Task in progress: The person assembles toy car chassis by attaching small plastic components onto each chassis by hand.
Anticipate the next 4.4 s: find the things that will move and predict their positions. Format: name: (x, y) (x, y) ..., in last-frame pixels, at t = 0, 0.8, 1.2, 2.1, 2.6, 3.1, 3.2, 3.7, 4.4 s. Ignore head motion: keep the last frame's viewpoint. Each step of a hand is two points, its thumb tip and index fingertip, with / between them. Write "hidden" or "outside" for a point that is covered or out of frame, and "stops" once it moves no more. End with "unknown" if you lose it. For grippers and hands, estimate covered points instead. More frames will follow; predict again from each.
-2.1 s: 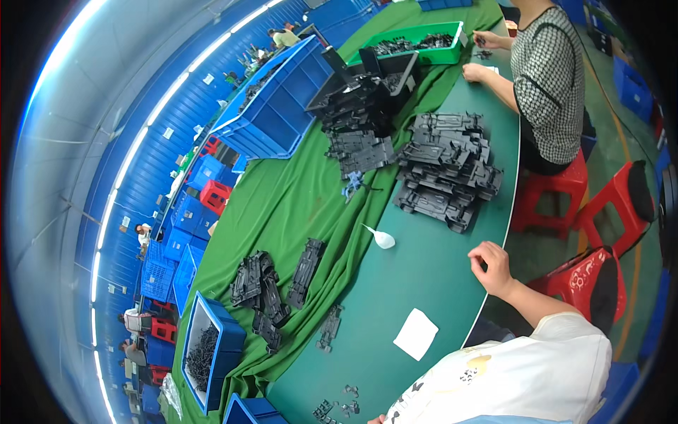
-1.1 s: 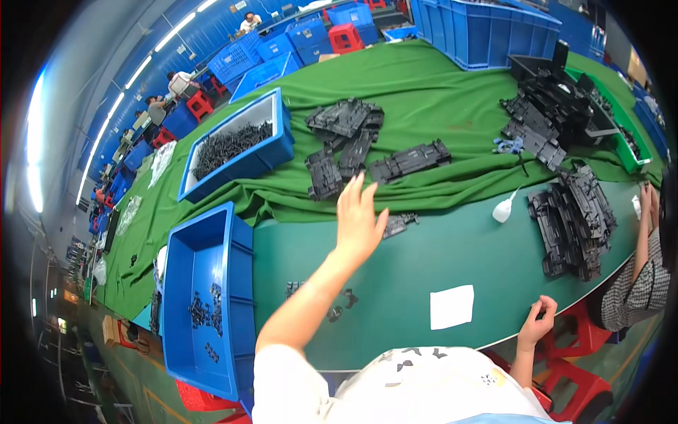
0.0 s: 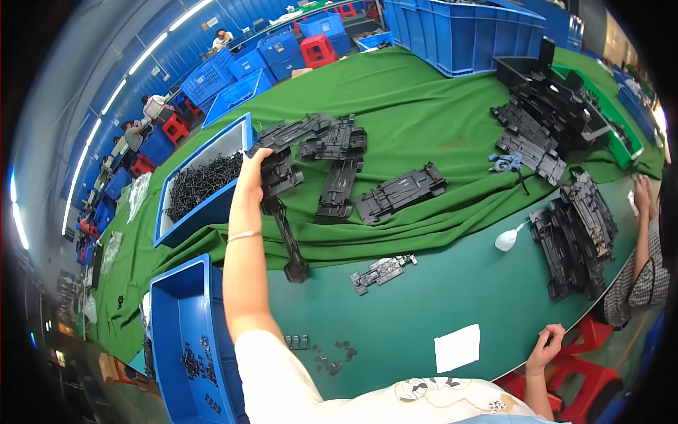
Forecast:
black toy car chassis: (339, 141) (330, 142) (316, 102) (270, 257) (323, 340) (289, 376) (315, 406) (323, 384) (374, 339)
black toy car chassis: (293, 132) (400, 201) (400, 201) (400, 201) (400, 201) (400, 201) (400, 201) (400, 201) hidden
black toy car chassis: (288, 240) (313, 264) (328, 278) stops
black toy car chassis: (280, 175) (384, 204) (384, 204) (384, 204) (384, 204) (384, 204) (384, 204) (384, 204) hidden
black toy car chassis: (339, 134) (337, 132) (322, 89) (340, 203) (340, 203) (340, 203) (340, 203) (340, 203) hidden
small black plastic tab: hidden hidden hidden hidden hidden (356, 340) (363, 338) (391, 346) (438, 357)
left hand: (272, 150)/(275, 149) (328, 140)/(315, 150) (304, 109)/(301, 111) (292, 299)/(297, 275) (345, 372)/(334, 348) (315, 381)/(304, 368) (317, 381)/(305, 381) (328, 373)/(324, 380) (393, 388)/(383, 365)
right hand: (547, 331)/(547, 329) (549, 334)/(548, 333) (549, 337)/(549, 336) (548, 325)/(549, 322) (382, 352)/(378, 344) (362, 341)/(365, 335) (364, 338)/(370, 333) (373, 381)/(370, 373) (437, 354)/(433, 349)

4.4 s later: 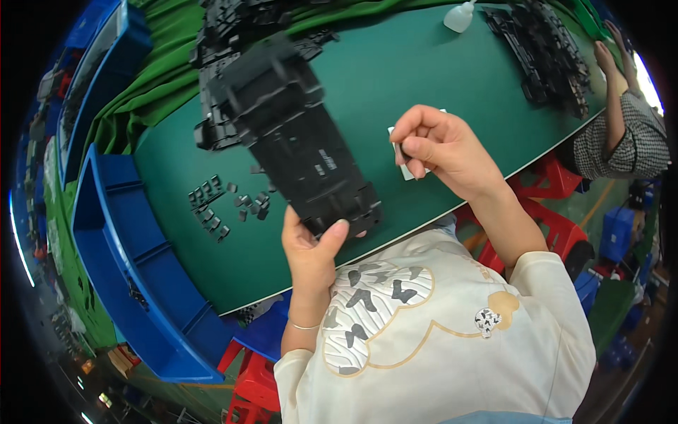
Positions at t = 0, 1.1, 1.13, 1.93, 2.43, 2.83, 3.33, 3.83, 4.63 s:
black toy car chassis: (297, 143) (330, 141) (330, 141) (331, 144) (332, 142) (336, 144) (334, 143) (335, 145) (345, 141)
small black plastic tab: (403, 152) (422, 133) (422, 134) (424, 138) (438, 139) (438, 145) (426, 137) (433, 145) (402, 187)
left hand: (350, 218)/(325, 186) (372, 213)/(343, 178) (372, 213)/(343, 178) (373, 211)/(345, 179) (379, 221)/(349, 181) (382, 218)/(353, 182) (381, 214)/(353, 182) (379, 213)/(352, 184) (382, 218)/(357, 192)
right hand: (402, 145)/(392, 141) (435, 136)/(435, 132) (434, 136)/(434, 132) (439, 139)/(440, 137) (445, 139)/(446, 134) (448, 151)/(448, 147) (440, 141)/(443, 139) (439, 150)/(444, 144) (407, 196)/(411, 192)

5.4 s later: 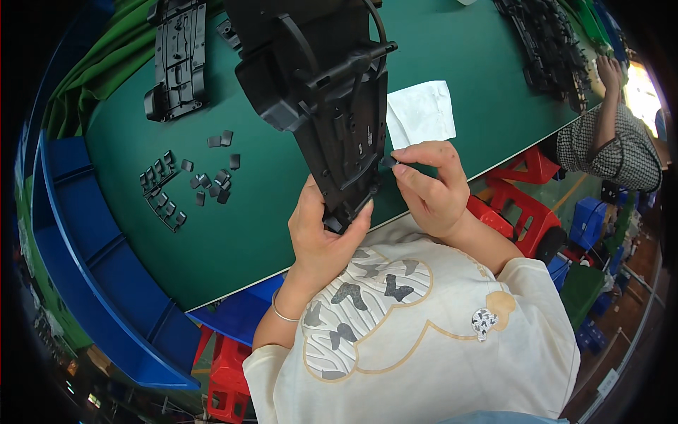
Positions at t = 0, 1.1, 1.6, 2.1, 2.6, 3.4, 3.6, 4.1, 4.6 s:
black toy car chassis: (331, 111) (337, 114) (344, 113) (368, 121) (376, 128) (178, 195) (222, 156) (304, 124) (295, 125)
small black plastic tab: (389, 162) (385, 165) (389, 169) (387, 173) hidden hidden hidden (374, 166) (368, 162)
small black plastic tab: hidden hidden hidden hidden hidden (247, 135) (412, 116) (439, 117) (437, 118)
left hand: (369, 204)/(338, 169) (369, 206)/(342, 171) (367, 208)/(339, 175) (363, 210)/(343, 199) (362, 207)/(344, 191) (262, 261)/(213, 228) (305, 274)/(255, 213) (360, 208)/(329, 178) (355, 206)/(321, 177)
right hand: (394, 175)/(401, 171) (394, 180)/(394, 168) (411, 179)/(405, 177) (393, 161)/(393, 179) (386, 156)/(386, 177) (259, 131)/(257, 123) (424, 124)/(422, 114) (449, 119)/(448, 108) (441, 122)/(440, 108)

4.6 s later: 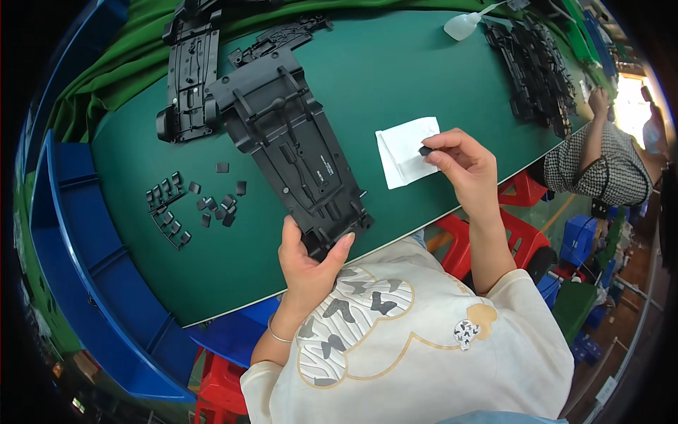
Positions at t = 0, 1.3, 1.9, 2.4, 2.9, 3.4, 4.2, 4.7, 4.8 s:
black toy car chassis: (297, 157) hidden (295, 154) (291, 157) (298, 154) (297, 155) (330, 145) stops
small black plastic tab: (426, 152) (416, 143) (416, 144) (487, 154) (421, 147) (412, 145) (348, 238) (336, 244) (336, 245)
right hand: (430, 155)/(429, 142) (427, 146)/(425, 139) (428, 148)/(432, 149) (498, 154)/(485, 150) (434, 148)/(436, 142) (426, 146)/(424, 139) (361, 237)/(360, 228) (356, 259)/(349, 245) (357, 259)/(347, 246)

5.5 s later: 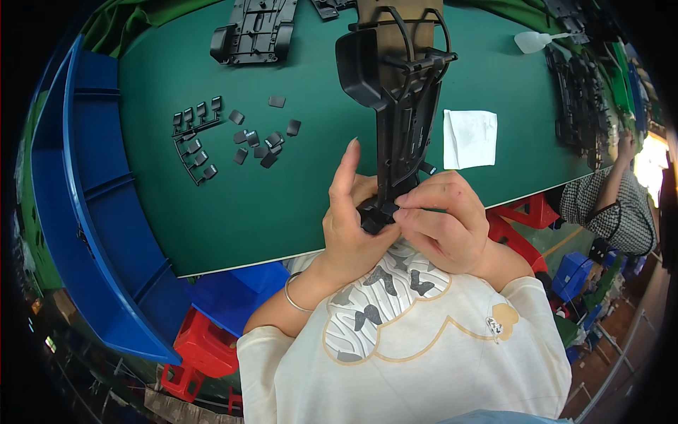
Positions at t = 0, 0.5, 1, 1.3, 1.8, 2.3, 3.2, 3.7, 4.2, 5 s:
black toy car chassis: (403, 111) (403, 112) (409, 114) (408, 114) (409, 115) (413, 117) (483, 137) (486, 137) (481, 135) (431, 114)
small black plastic tab: (390, 209) (389, 210) (391, 213) (390, 213) (390, 214) (392, 213) (399, 224) (398, 222) (399, 219) (386, 208)
left hand: (403, 209)/(347, 145) (404, 208)/(353, 144) (407, 209)/(357, 144) (409, 210)/(360, 148) (409, 209)/(367, 150) (409, 208)/(373, 153) (395, 211)/(371, 160) (388, 210)/(375, 156) (394, 210)/(374, 154) (387, 202)/(349, 148)
right hand: (404, 232)/(406, 213) (408, 236)/(403, 213) (408, 237)/(404, 214) (405, 235)/(403, 217) (405, 237)/(403, 220) (409, 237)/(406, 217) (405, 220)/(404, 229) (404, 216)/(403, 225) (405, 216)/(405, 226) (405, 213)/(395, 211)

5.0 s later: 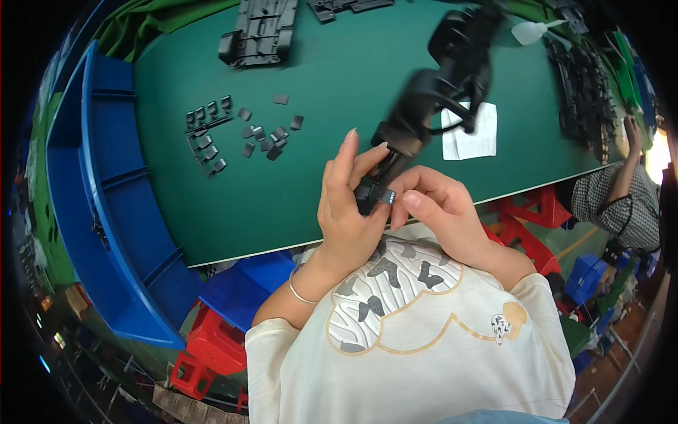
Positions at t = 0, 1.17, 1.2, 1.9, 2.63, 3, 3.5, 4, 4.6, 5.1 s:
black toy car chassis: (429, 106) (321, 76) (320, 74) (594, 86) stops
black toy car chassis: hidden hidden hidden outside outside outside outside outside (362, 41) (378, 171)
small black plastic tab: (386, 196) (312, 154) (312, 152) hidden hidden hidden hidden hidden hidden hidden
left hand: (389, 192)/(348, 138) (365, 147)/(322, 107) (364, 147)/(321, 106) (423, 193)/(387, 109) (418, 167)/(413, 123) (365, 177)/(361, 148) (385, 169)/(387, 143) (369, 171)/(367, 140) (357, 153)/(349, 119) (247, 162)/(294, 127)
right hand: (403, 199)/(394, 198) (413, 194)/(403, 193) (412, 195)/(402, 192) (604, 155)/(610, 139) (559, 43)/(560, 27) outside (569, 38)/(514, 10) (468, 86)/(476, 34) (443, 117)/(460, 53) (474, 175)/(457, 123)

